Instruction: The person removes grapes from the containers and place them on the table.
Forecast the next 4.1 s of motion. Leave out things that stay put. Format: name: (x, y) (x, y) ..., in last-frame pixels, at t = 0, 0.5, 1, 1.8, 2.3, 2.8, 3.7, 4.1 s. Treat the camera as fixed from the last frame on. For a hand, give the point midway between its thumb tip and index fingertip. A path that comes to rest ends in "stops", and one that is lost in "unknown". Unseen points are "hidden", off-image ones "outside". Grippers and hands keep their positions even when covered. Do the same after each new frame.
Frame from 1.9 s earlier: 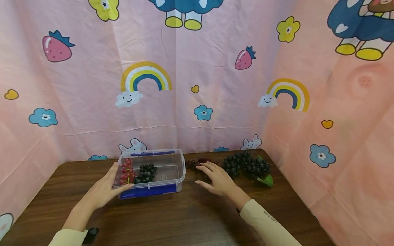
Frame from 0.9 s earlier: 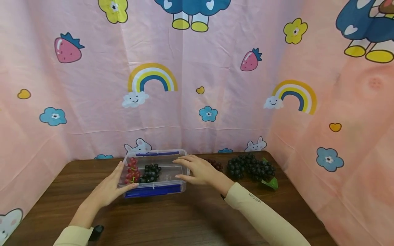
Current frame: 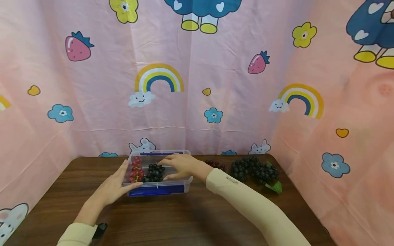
black grape bunch: (154, 174) (154, 174) (154, 174) (152, 177) (152, 178) (152, 176) (152, 168) (154, 160)
right hand: (154, 172) (148, 173) (146, 178) (144, 180) (145, 180) (146, 179) (148, 169) (148, 160)

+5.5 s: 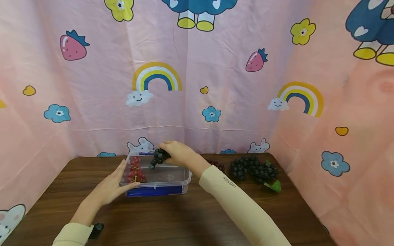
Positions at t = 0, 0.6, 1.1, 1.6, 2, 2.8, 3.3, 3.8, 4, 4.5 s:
black grape bunch: (160, 156) (170, 164) (184, 168) (198, 173) (216, 174) (230, 174) (240, 173) (249, 175) (254, 175) (266, 179)
right hand: (156, 157) (166, 164) (178, 167) (192, 169) (209, 171) (223, 170) (234, 171) (244, 173) (248, 173) (259, 178)

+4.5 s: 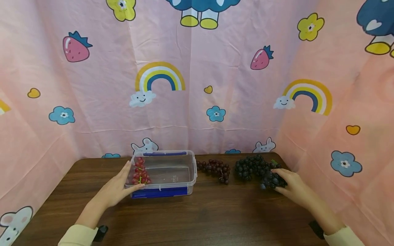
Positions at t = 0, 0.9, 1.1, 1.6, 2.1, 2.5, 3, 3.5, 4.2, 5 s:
black grape bunch: (273, 180) (276, 193) (273, 195) (267, 197) (265, 200) (265, 202) (270, 207) stops
right hand: (265, 179) (269, 192) (266, 194) (261, 198) (260, 202) (257, 204) (259, 205) (263, 210) (267, 221) (251, 227)

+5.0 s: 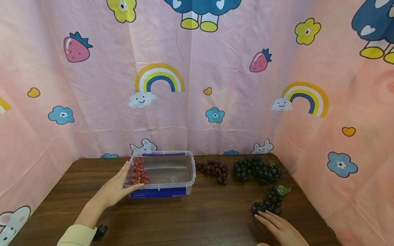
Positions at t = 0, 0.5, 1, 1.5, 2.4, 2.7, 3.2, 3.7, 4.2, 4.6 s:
right hand: (249, 226) (233, 216) (217, 201) (203, 185) (180, 168) (173, 164) (158, 161) (147, 166) (138, 174) (134, 176)

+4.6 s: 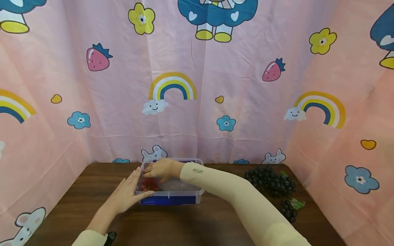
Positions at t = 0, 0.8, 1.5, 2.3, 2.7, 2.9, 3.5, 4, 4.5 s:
red grape bunch: (149, 182) (150, 184) (151, 184) (156, 178) (158, 173) (160, 171) (170, 168) (180, 166) (184, 171)
right hand: (145, 181) (143, 188) (143, 187) (150, 177) (153, 172) (155, 169) (165, 164) (175, 163) (180, 168)

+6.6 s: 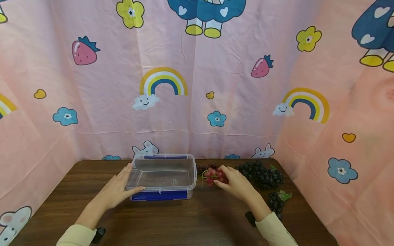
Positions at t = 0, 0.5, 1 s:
red grape bunch: (214, 176) (212, 190) (208, 197)
right hand: (210, 179) (206, 191) (203, 198)

